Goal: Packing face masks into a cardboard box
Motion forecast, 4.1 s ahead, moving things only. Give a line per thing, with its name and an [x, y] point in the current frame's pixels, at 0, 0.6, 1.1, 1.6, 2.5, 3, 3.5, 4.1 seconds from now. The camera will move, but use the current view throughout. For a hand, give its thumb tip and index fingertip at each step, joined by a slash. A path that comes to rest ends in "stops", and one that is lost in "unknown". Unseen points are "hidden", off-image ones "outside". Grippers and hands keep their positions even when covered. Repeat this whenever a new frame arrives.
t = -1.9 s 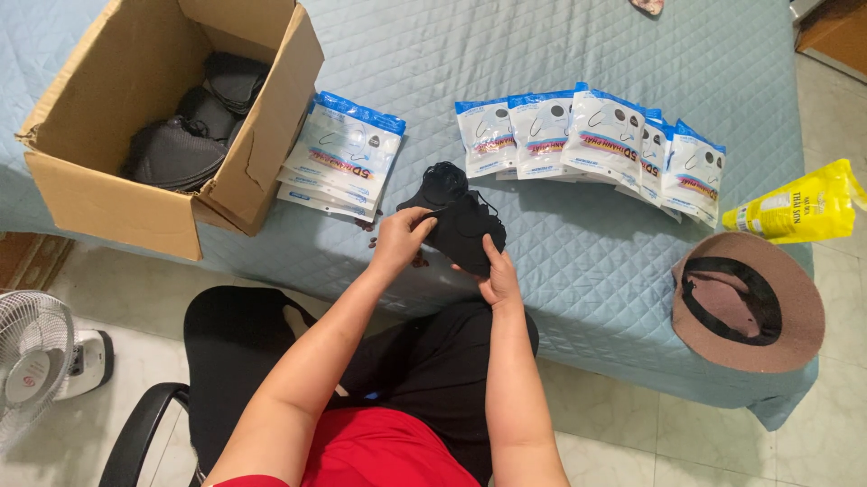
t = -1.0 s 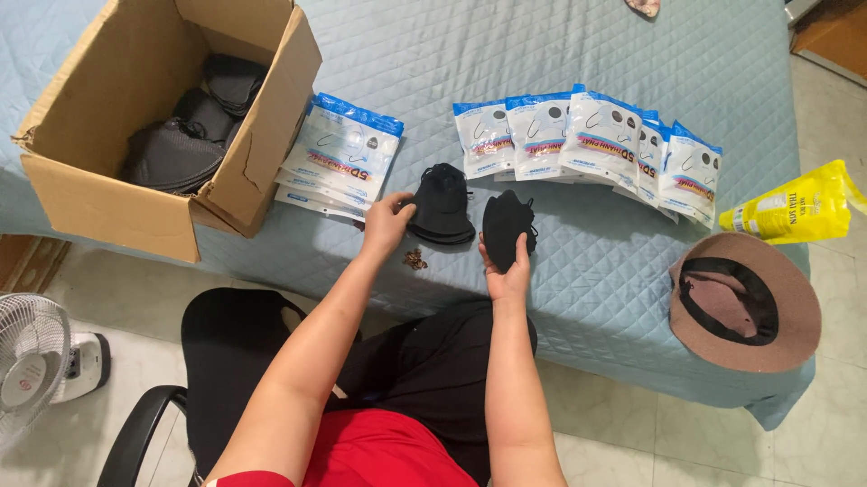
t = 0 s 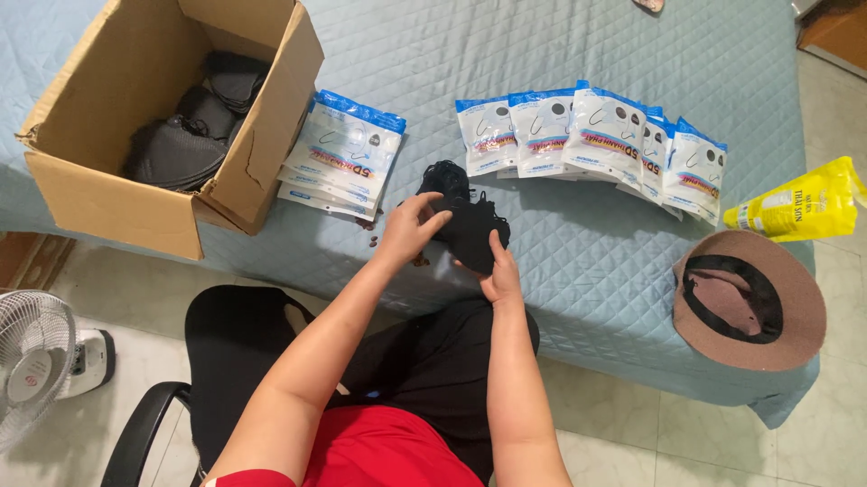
small bunch of black face masks: [474, 234] [465, 236] [469, 231] [470, 230] [509, 222] [498, 218] [478, 225] [489, 228]
left hand: [447, 212]/[441, 196] [433, 214]/[433, 211] [423, 205]/[427, 205] [429, 211]/[426, 213] [407, 203]/[409, 187] [408, 208]/[404, 190] [437, 218]/[432, 206] [425, 205]/[425, 198]
right hand: [492, 229]/[477, 229] [486, 231]/[469, 231] [489, 229]/[480, 229] [483, 232]/[484, 228] [525, 233]/[527, 234] [513, 227]/[514, 227] [490, 231]/[493, 226] [519, 228]/[496, 226]

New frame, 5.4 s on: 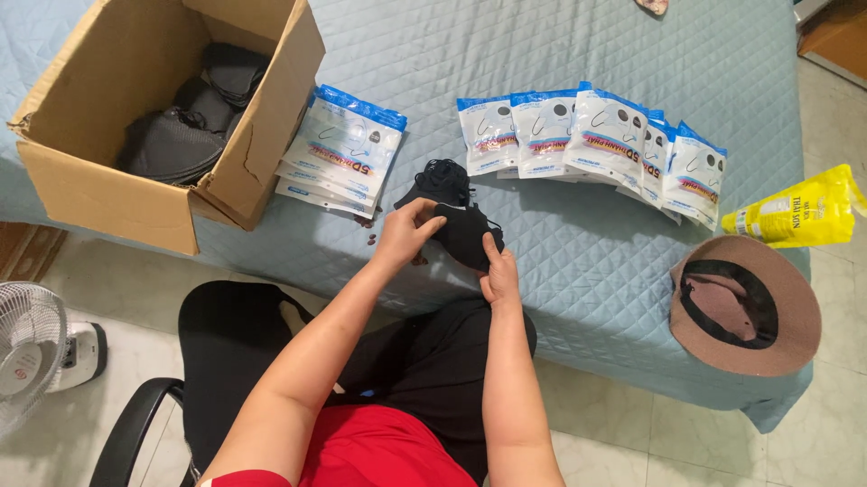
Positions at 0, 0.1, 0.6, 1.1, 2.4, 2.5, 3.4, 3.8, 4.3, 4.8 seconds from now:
stack of black face masks: [439, 185] [439, 185] [439, 185] [439, 185] [439, 185] [439, 185] [460, 212] [515, 208] [490, 231] [315, 361]
small bunch of black face masks: [467, 235] [467, 235] [473, 234] [513, 230] hidden hidden hidden hidden hidden hidden
left hand: [442, 219]/[438, 208] [439, 217]/[436, 211] [425, 207]/[425, 202] [405, 206]/[404, 193] [416, 195]/[419, 186] [408, 198]/[409, 187] [444, 217]/[423, 200] [469, 228]/[462, 204] [455, 233]/[463, 211] [436, 279]/[451, 252]
right hand: [484, 230]/[475, 232] [484, 231]/[474, 234] [504, 228]/[489, 228] [532, 232]/[524, 234] [521, 229]/[505, 216] [508, 228]/[499, 217] [467, 242]/[485, 221] [482, 234]/[505, 209] [489, 240]/[504, 219] [443, 289]/[447, 270]

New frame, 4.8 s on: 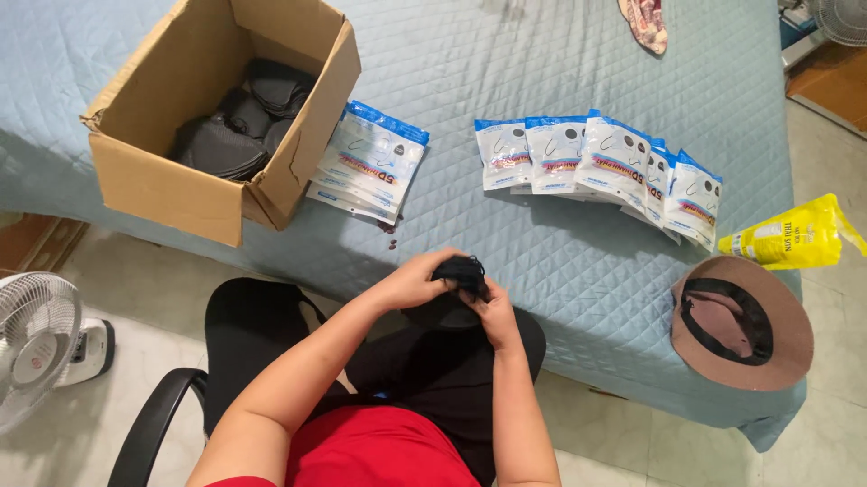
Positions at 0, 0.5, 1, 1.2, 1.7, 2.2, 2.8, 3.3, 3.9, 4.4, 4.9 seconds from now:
stack of black face masks: [459, 275] [423, 335] [351, 313] [339, 313] [343, 312] [344, 317] [316, 388] [359, 377] [368, 387] stops
white and blue mask pouch: [371, 157] [371, 157] [371, 157] [371, 157] [377, 156] [439, 130] [378, 327] [407, 317] [427, 334] [418, 328] [420, 330]
left hand: [456, 282]/[470, 258] [401, 373]/[423, 316] [351, 326]/[346, 299] [336, 316]/[336, 298] [343, 316]/[345, 297] [341, 322]/[344, 304] [291, 413]/[342, 359] [344, 385]/[364, 357] [353, 390]/[377, 333] [364, 380]/[383, 336] [374, 368]/[384, 327]
right hand: [458, 295]/[462, 277] [425, 313]/[421, 301] [400, 245]/[398, 235] [384, 199]/[384, 187] [375, 189]/[378, 181] [461, 163]/[457, 165] [395, 354]/[394, 342] [397, 363]/[393, 336] [409, 364]/[412, 380] [393, 369]/[404, 383] [389, 370]/[396, 383]

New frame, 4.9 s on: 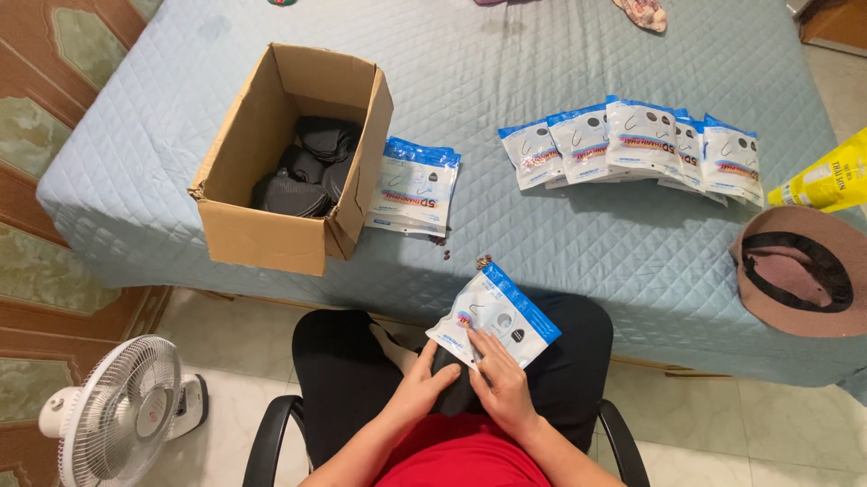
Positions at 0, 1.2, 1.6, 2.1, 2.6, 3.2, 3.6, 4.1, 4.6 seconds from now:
white and blue mask pouch: [493, 325] [454, 361] [457, 358] [447, 335] [520, 179] [514, 157] stops
left hand: [455, 368]/[456, 331] [461, 405]/[469, 348] [436, 360]/[430, 361] [467, 378]/[473, 370] [367, 366]/[362, 347] [360, 366]/[360, 354] stops
right hand: [470, 368]/[479, 380] [476, 366]/[485, 372] [496, 348]/[487, 332] [471, 357]/[459, 362] [529, 209]/[527, 198] [516, 222]/[518, 219] [466, 277]/[482, 262] [483, 255]/[486, 258] [635, 233]/[640, 239]

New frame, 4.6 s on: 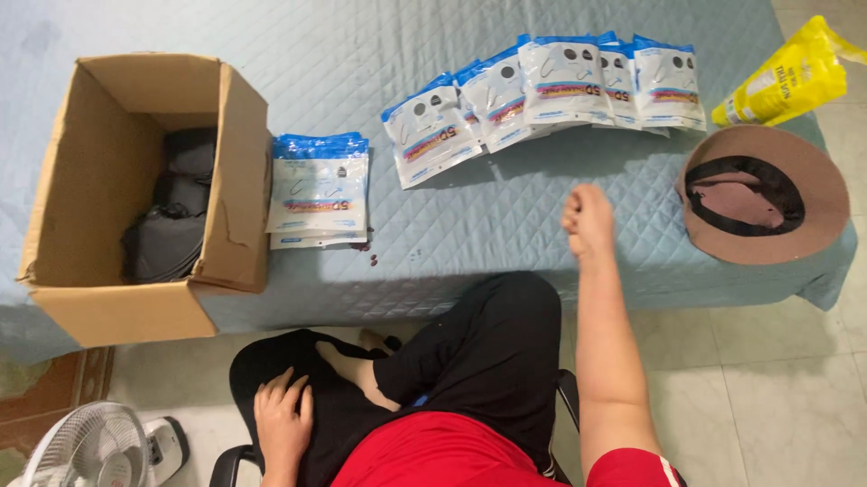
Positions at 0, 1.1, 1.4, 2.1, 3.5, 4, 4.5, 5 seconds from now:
thick stack of black face masks: [165, 245] [165, 245] [165, 245] [212, 234] [251, 222] [424, 236] [426, 266] [420, 231]
left hand: [308, 387]/[306, 374] [282, 371]/[284, 354] [177, 252]/[180, 239] [195, 249]/[213, 206] [258, 229]/[216, 203] [412, 237]/[402, 229] [428, 289]/[410, 227] [407, 222]/[392, 221]

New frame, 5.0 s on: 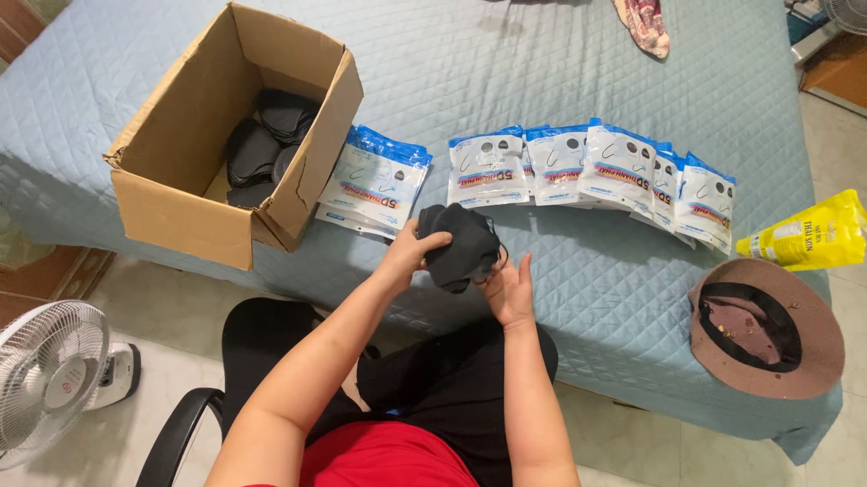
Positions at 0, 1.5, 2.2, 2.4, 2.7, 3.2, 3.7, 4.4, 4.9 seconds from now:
thick stack of black face masks: [459, 246] [484, 266] [491, 275] [492, 272] [506, 262] [543, 255] [523, 255] stops
single black face mask: hidden hidden hidden hidden [488, 255] [469, 257] stops
left hand: [454, 233]/[437, 229] [478, 277]/[464, 263] [474, 271]/[467, 245] [468, 265]/[460, 254] [461, 251]/[457, 249] [447, 259]/[446, 249] [448, 259]/[447, 249] [414, 240]/[416, 237] [431, 241]/[431, 244]
right hand: [529, 251]/[493, 243] [518, 261]/[493, 262] [520, 277]/[495, 271] [513, 277]/[495, 269] [521, 273]/[510, 263] [552, 268]/[548, 263] [532, 268]/[530, 258] stops

